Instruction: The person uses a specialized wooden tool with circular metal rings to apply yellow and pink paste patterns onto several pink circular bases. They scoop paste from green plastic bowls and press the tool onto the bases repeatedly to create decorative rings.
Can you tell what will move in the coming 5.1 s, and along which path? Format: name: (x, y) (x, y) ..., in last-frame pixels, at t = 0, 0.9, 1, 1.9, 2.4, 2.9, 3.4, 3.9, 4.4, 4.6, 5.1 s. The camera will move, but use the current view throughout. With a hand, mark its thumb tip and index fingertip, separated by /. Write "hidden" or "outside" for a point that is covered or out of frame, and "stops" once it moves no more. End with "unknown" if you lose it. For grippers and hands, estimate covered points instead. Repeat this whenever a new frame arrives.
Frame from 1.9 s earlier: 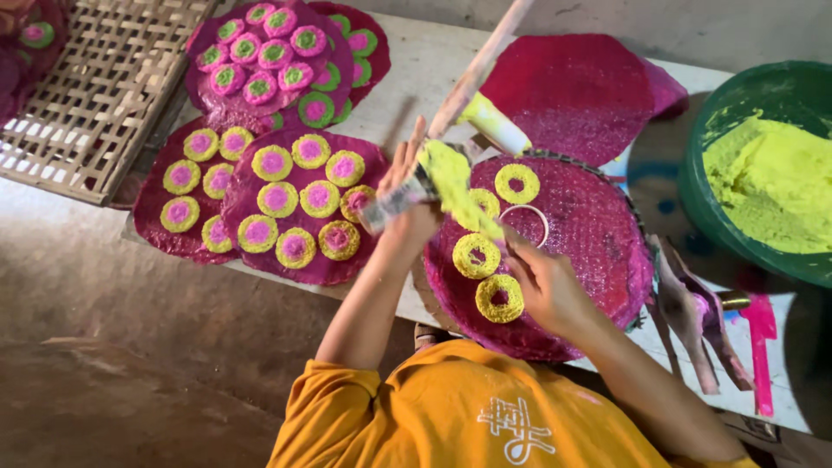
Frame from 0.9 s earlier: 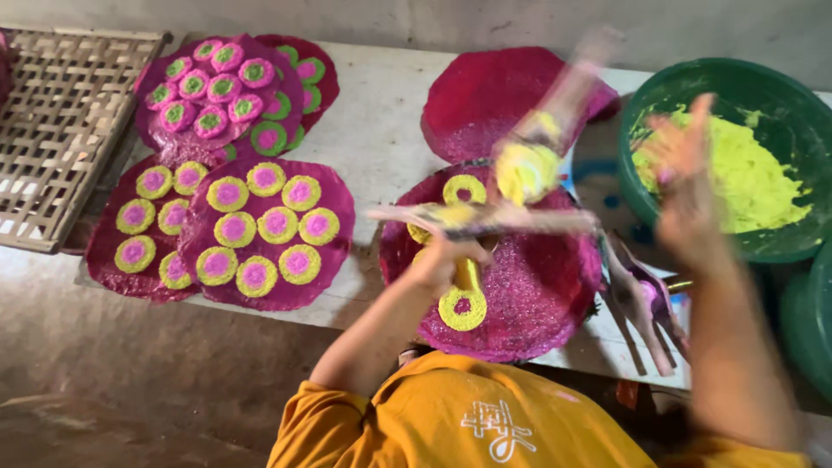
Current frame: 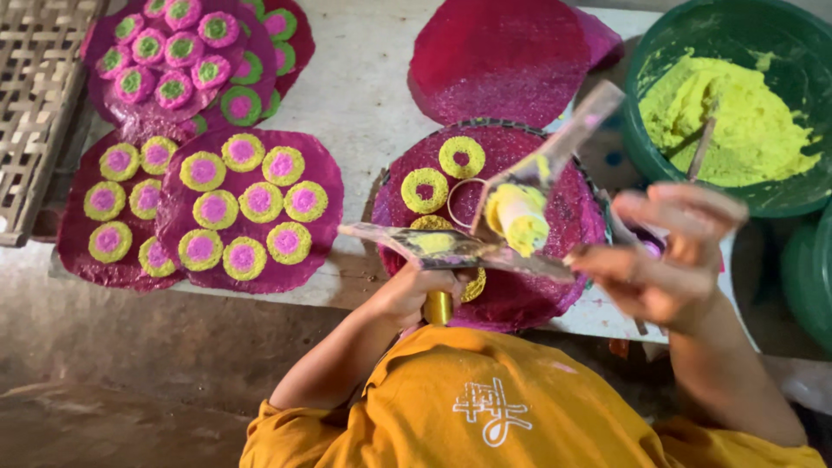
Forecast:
wooden dough press with brass cylinder and yellow plunger: (481, 242) (528, 240) (534, 242) (561, 267) (517, 290) (559, 207) (628, 184) (677, 207) (661, 214) (670, 217) (663, 219)
thin white ring mold: (471, 204) (471, 204) (471, 204) (471, 204) (471, 204) (471, 204) (494, 185) (491, 197) (487, 210) (495, 220) (493, 253)
round woven tray with pink mesh liner: (489, 227) (489, 227) (489, 227) (489, 227) (489, 227) (484, 223) (495, 211) (490, 221) (492, 216) (495, 216) (493, 243)
left hand: (453, 286)/(464, 268) (502, 275)/(511, 261) (504, 280)/(513, 266) (522, 303)/(530, 273) (518, 318)/(517, 292) (428, 278)/(366, 247) (394, 183)/(392, 156) (480, 219)/(484, 212) (439, 267)/(442, 253) (439, 285)/(443, 267) (436, 310)/(439, 288)
right hand: (578, 267)/(585, 262) (687, 263)/(705, 245) (648, 272)/(672, 260) (682, 246)/(627, 176) (531, 302)/(543, 221) (558, 299)/(538, 257) (602, 272)/(590, 220) (629, 287)/(630, 234) (611, 281)/(625, 239) stops

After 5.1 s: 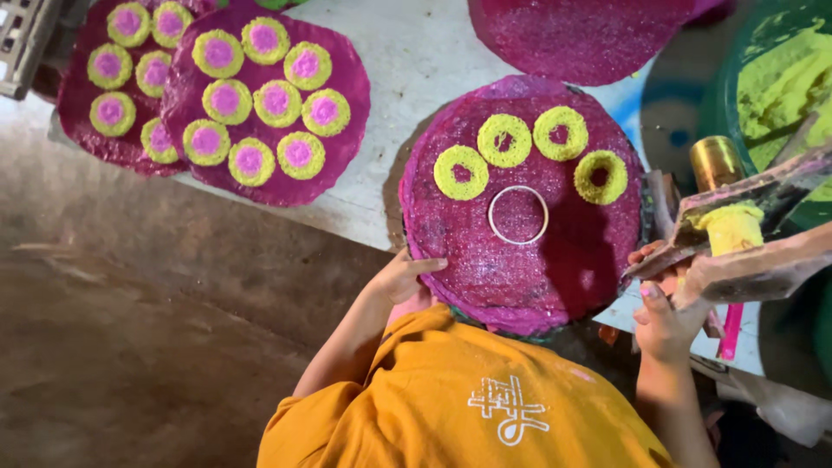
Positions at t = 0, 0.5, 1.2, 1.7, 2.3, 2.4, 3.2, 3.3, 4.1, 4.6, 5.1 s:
wooden dough press with brass cylinder and yellow plunger: (731, 227) (717, 229) (658, 221) (512, 205) (452, 178) (458, 179) (484, 188) (536, 184) (683, 188) (570, 190) (510, 157)
thin white ring mold: (517, 214) (517, 208) (465, 208) (436, 209) (436, 209) (436, 209) (436, 209) (436, 209) (507, 187) (495, 185) (495, 185)
round woven tray with pink mesh liner: (523, 205) (521, 186) stops
left hand: (443, 261)/(451, 238) (484, 228)/(510, 207) (453, 241)/(464, 208) (379, 142)/(418, 114) (324, 126)/(350, 119) (332, 133)/(362, 128) (369, 128)/(399, 120) (408, 125)/(457, 118) (515, 223)/(508, 163) (449, 109)/(510, 97) (387, 78)/(421, 99)
right hand: (646, 286)/(675, 243) (633, 286)/(668, 238) (612, 299)/(609, 251) (594, 187)/(563, 232) (515, 173)/(567, 227) (516, 176)/(573, 228) (552, 191)/(583, 231) (615, 185)/(598, 203) (736, 262)/(648, 226) (638, 230)/(597, 227) (556, 173)/(601, 224)

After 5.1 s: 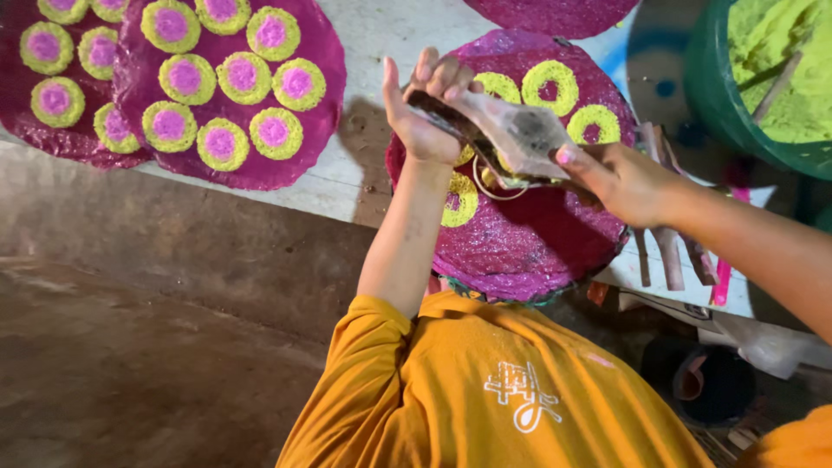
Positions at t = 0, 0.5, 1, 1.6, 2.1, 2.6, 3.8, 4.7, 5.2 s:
wooden dough press with brass cylinder and yellow plunger: (517, 140) (535, 130) (560, 143) (722, 165) (769, 209) (570, 293) (807, 165) (753, 24) (739, 27)
thin white ring mold: (502, 170) (502, 170) (502, 170) (511, 174) (562, 192) (559, 173) stops
left hand: (382, 63)/(420, 84) (423, 56)/(444, 77) (456, 65)/(479, 75) (512, 212)/(503, 128) (566, 231)/(568, 144) (537, 317)/(573, 246) (759, 233)/(787, 211) (758, 67)/(746, 64) (750, 71)/(740, 61)
right hand: (565, 154)/(610, 203) (575, 147)/(582, 161) (621, 162)/(643, 202) (788, 235)/(697, 209) (820, 290)/(725, 238) (631, 359)/(655, 308) outside (798, 47)/(789, 42) (794, 87)/(787, 85)

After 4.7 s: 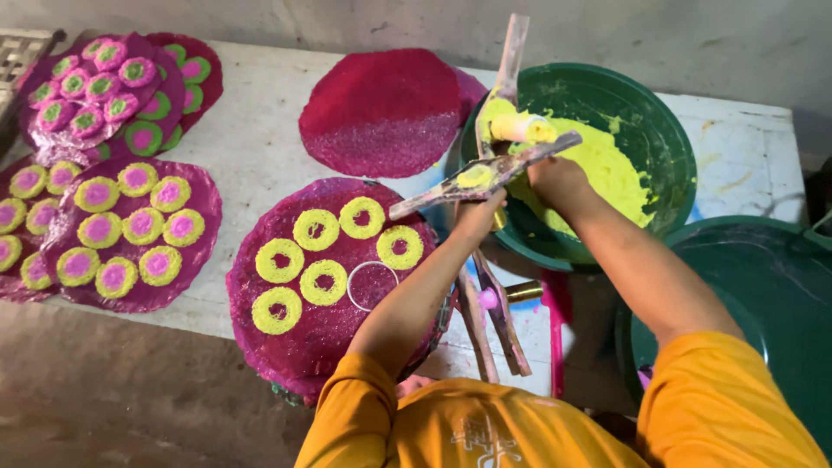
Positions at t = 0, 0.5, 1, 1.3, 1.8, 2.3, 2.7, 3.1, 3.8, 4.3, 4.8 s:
wooden dough press with brass cylinder and yellow plunger: (487, 162) (480, 165) (425, 144) (386, 210) (314, 285) (282, 286) (222, 241) (268, 223) (365, 246) (253, 354) (291, 326)
wooden spatula stick: hidden hidden (573, 196) (504, 225) (344, 296) (303, 300) (295, 237) (366, 226) (541, 207) stops
left hand: (502, 191)/(500, 189) (498, 194)/(496, 187) (451, 166)/(438, 154) (394, 215)/(374, 173) (324, 302)/(315, 287) (293, 300)/(278, 262) (236, 241)/(200, 214) (277, 236)/(240, 194) (348, 299)/(364, 282) (285, 375)/(286, 340) (290, 351)/(303, 330)
right hand: (537, 174)/(535, 171) (541, 202)/(542, 200) (588, 211)/(563, 201) (544, 240)/(515, 232) (362, 309)/(331, 291) (298, 319)/(280, 296) (299, 282)/(278, 246) (365, 270)/(366, 247) (446, 211)/(456, 161) (255, 399)/(214, 377) (317, 334)/(311, 287)

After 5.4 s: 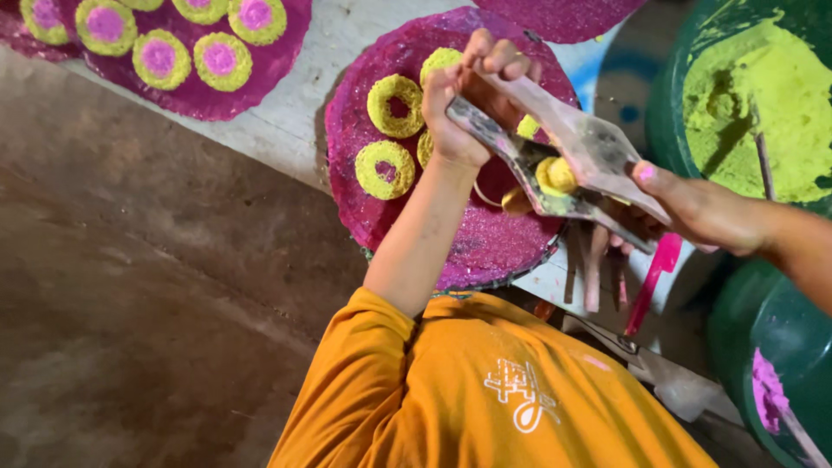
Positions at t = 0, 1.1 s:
wooden dough press with brass cylinder and yellow plunger: (572, 162) (530, 133)
left hand: (450, 67)/(474, 64) (413, 30)/(445, 43)
right hand: (641, 168)/(611, 213) (580, 159)/(591, 210)

